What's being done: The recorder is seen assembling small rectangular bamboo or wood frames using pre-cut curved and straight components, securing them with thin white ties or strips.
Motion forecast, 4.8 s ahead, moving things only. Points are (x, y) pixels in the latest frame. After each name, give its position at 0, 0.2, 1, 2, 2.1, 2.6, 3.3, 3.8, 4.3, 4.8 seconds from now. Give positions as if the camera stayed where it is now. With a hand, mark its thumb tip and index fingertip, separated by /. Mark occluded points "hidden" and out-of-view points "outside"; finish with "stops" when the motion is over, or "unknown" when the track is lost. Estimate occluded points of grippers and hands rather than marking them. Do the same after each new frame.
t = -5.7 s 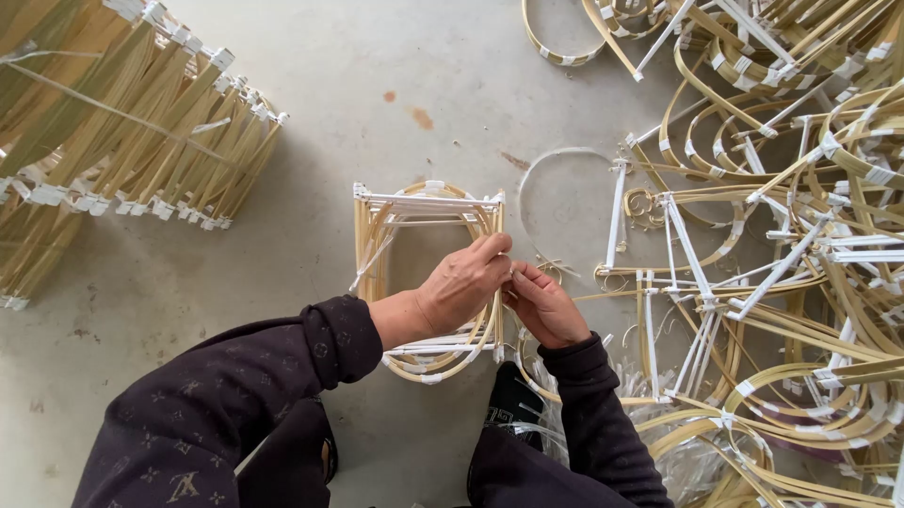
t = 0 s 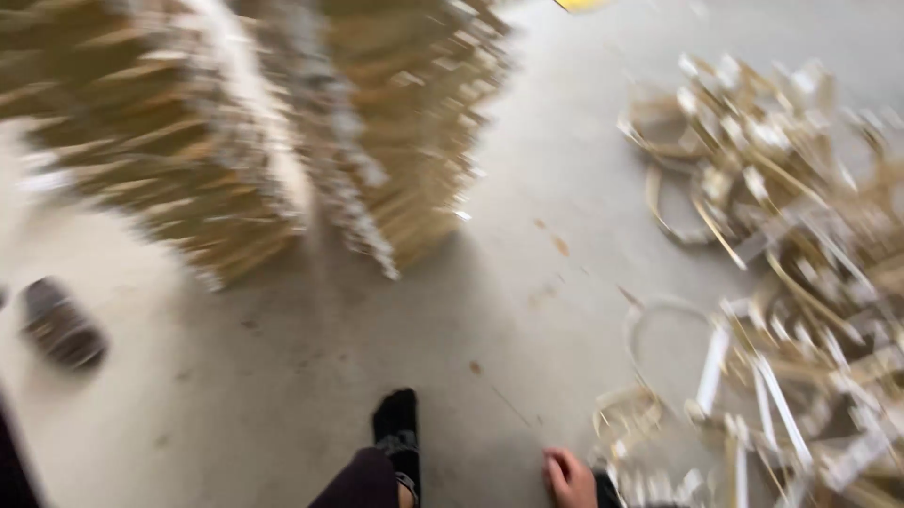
thin white tying strips: (647, 310) (647, 310) (647, 310) (606, 322) (607, 318) (561, 299) (492, 326) (512, 316) (501, 303) (508, 314)
arched bamboo frame with white crossbar: hidden hidden hidden hidden hidden hidden (578, 360) (521, 323) (534, 314) (538, 334)
right hand: (549, 461)/(545, 453) (555, 500)/(551, 488) (639, 467)/(646, 477) (618, 387)/(621, 385) (612, 382)/(611, 380) (693, 254)/(691, 259) (619, 356)/(619, 360) (577, 345)/(570, 351) (594, 449)/(592, 442) (574, 449)/(576, 447)

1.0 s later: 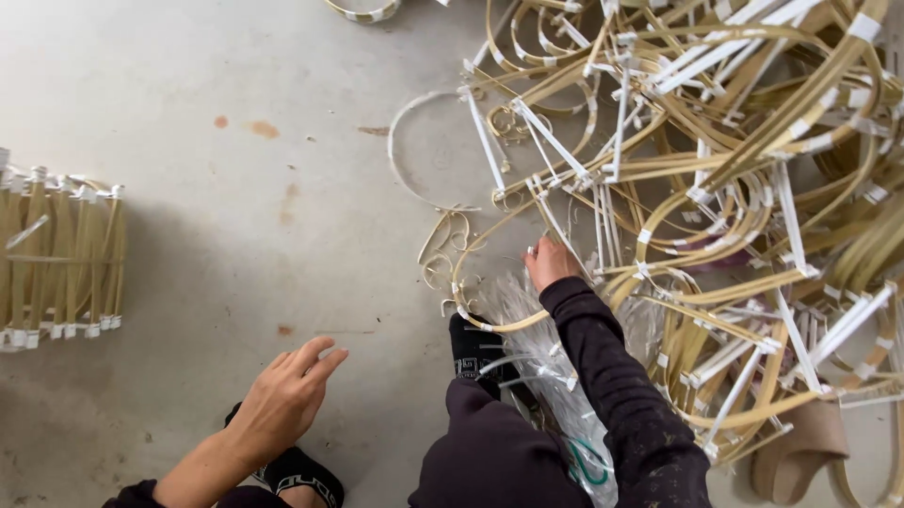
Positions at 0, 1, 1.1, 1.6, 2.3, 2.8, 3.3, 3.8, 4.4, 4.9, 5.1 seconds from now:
thin white tying strips: (400, 127) (382, 172) (341, 197) (244, 240) (297, 250) (260, 252) (202, 271) (231, 266) (334, 249) (313, 230) (313, 230)
arched bamboo frame with white crossbar: hidden hidden hidden hidden (411, 215) (319, 237) (288, 249) (316, 260) (339, 243) (320, 234) (320, 234)
arched bamboo frame with white crossbar: (492, 138) (492, 138) (492, 138) (492, 138) (492, 138) (492, 138) (492, 138) (492, 138) (492, 138) (453, 125) (402, 90)
left hand: (317, 381)/(341, 354) (336, 342)/(308, 286) (369, 330)/(272, 220) (256, 284)/(288, 277) (277, 282)/(292, 287) (242, 258)/(266, 279) (192, 256)/(243, 259) (220, 260)/(265, 267) (282, 257)/(301, 266) (289, 241)/(261, 219) (312, 199)/(257, 150)
right hand: (526, 252)/(536, 254) (453, 218)/(456, 212) (421, 242)/(423, 238) (373, 32)/(379, 40) (436, 185)/(442, 186) (395, 203)/(397, 211) (490, 260)/(487, 254) (480, 269)/(481, 265) (424, 216)/(419, 225) (475, 159)/(485, 148) (453, 107)/(448, 109)

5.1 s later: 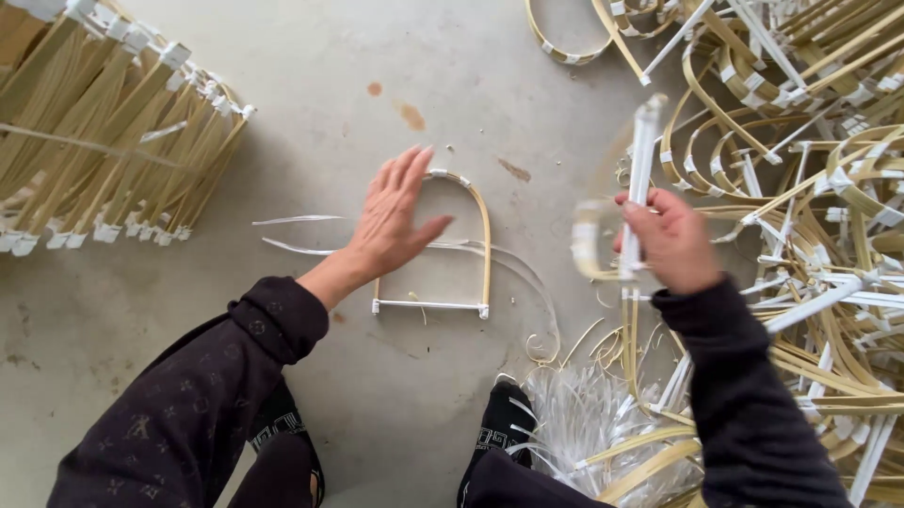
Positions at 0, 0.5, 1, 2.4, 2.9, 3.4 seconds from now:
arched bamboo frame with white crossbar: (621, 195) (466, 231) (435, 238) (400, 246) stops
arched bamboo frame with white crossbar: hidden hidden (718, 218) (429, 231) (409, 238) (409, 238)
arched bamboo frame with white crossbar: hidden hidden hidden (325, 165) (397, 177) (427, 225)
left hand: (446, 218)/(426, 148) (410, 206)/(412, 182) (381, 231)/(377, 220) (349, 234)/(352, 182) (386, 292)/(416, 266) (360, 228)/(359, 223)
right hand: (630, 207)/(620, 202) (651, 242)/(683, 222) (704, 224)/(711, 210) (420, 289)/(410, 277) (479, 213)/(466, 188) (494, 233)/(490, 198)

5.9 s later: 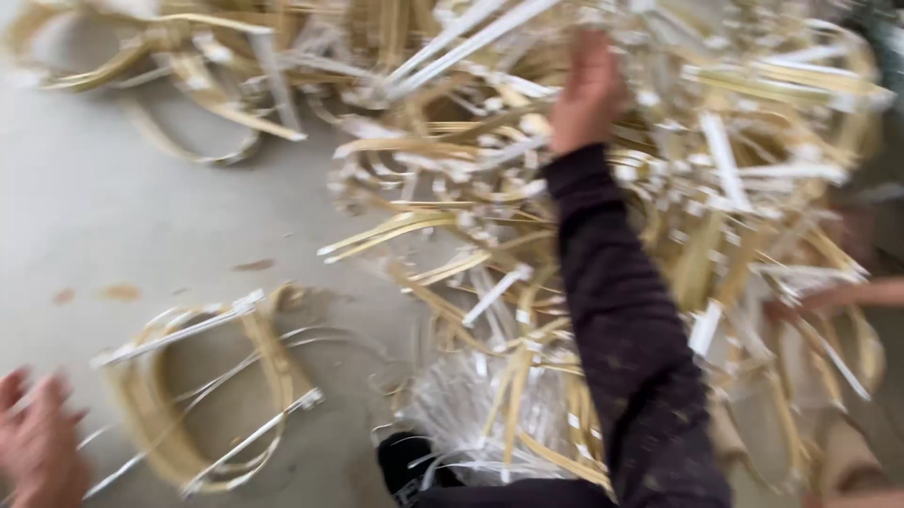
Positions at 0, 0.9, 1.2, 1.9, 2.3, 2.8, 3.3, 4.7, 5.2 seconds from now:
arched bamboo frame with white crossbar: hidden (151, 457) outside outside outside outside outside (129, 337) (30, 445)
arched bamboo frame with white crossbar: hidden (86, 499) outside outside outside outside outside outside outside
arched bamboo frame with white crossbar: hidden (147, 439) (96, 491) outside outside outside outside outside outside
left hand: (60, 376)/(32, 369) (84, 330)/(86, 294) outside (10, 497)/outside (49, 463)/(34, 435) (3, 495)/outside outside outside outside
right hand: (575, 56)/(590, 36) (214, 304)/(201, 304) (152, 353)/(147, 350) (121, 398)/(128, 403) (120, 468)/(121, 492) (126, 466)/(135, 477) (137, 478)/(173, 459) (210, 248)/(231, 263) (155, 460)/(157, 445)

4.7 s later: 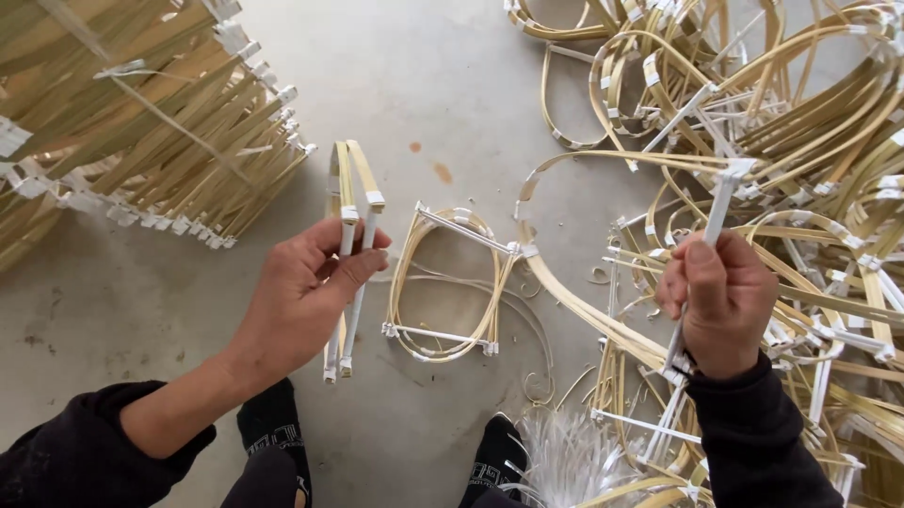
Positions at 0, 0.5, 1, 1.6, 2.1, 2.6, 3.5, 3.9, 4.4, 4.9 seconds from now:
arched bamboo frame with white crossbar: (650, 254) (498, 243) (457, 275) (442, 279) stops
arched bamboo frame with white crossbar: (359, 254) (333, 255) (357, 250) (448, 273) (566, 182) (547, 222) (429, 277) stops
arched bamboo frame with white crossbar: (340, 261) (311, 263) (342, 258) (443, 279) (451, 292) (369, 325) (382, 318) (458, 350) (452, 414) (453, 404)
left hand: (376, 255)/(382, 248) (359, 262)/(365, 252) (391, 335)/(406, 322) (371, 296)/(384, 288) (382, 257)/(387, 245) (350, 259)/(357, 243) (307, 277)/(312, 264) (366, 295)/(353, 236) (434, 329)/(451, 314) (431, 293)/(440, 283)
right hand: (699, 244)/(679, 258) (489, 307)/(495, 300) (446, 299)/(439, 283) (503, 325)/(494, 311) (587, 270)/(589, 252) (624, 248)/(645, 228) (519, 257)/(509, 256) (502, 318)/(476, 318) (515, 338)/(483, 364) (500, 296)/(461, 318)

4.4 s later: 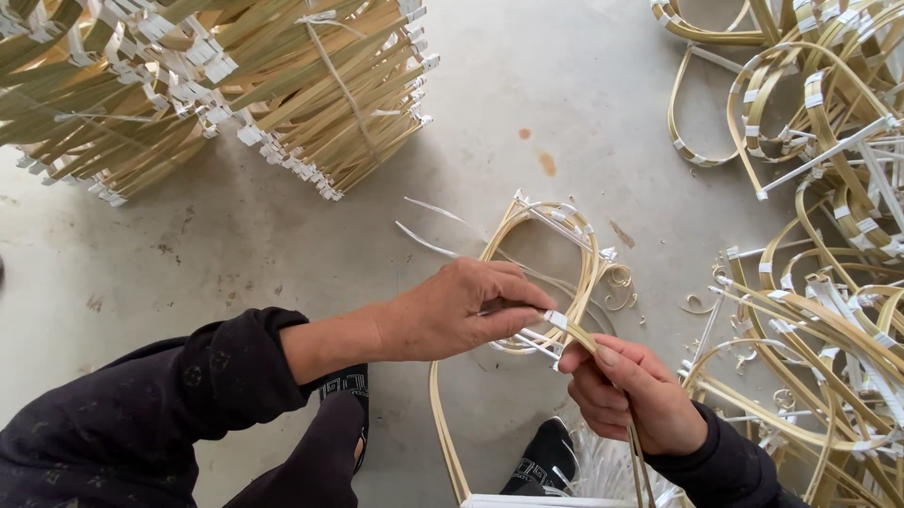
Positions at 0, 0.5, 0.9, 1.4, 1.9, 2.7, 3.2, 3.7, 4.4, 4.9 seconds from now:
arched bamboo frame with white crossbar: (537, 409) (536, 400) (527, 399) (530, 398) (595, 244) (541, 286) stops
arched bamboo frame with white crossbar: hidden hidden hidden hidden hidden (827, 329) outside (715, 292) (574, 277) (524, 376)
left hand: (536, 324)/(552, 312) (533, 289)/(541, 281) (535, 297)/(520, 288) (538, 290)/(518, 284) (521, 235)/(532, 214) (470, 284)/(472, 258) (477, 283)/(468, 247) (613, 292)/(633, 266) (501, 262)/(514, 244) (476, 302)/(502, 286)
right hand: (607, 350)/(568, 368) (595, 304)/(551, 318) (585, 308)/(539, 320) (585, 303)/(539, 315) (666, 292)/(653, 271) (802, 337)/(834, 309) outside (798, 302)/(759, 294) (684, 321)/(656, 310) (743, 281)/(736, 312)

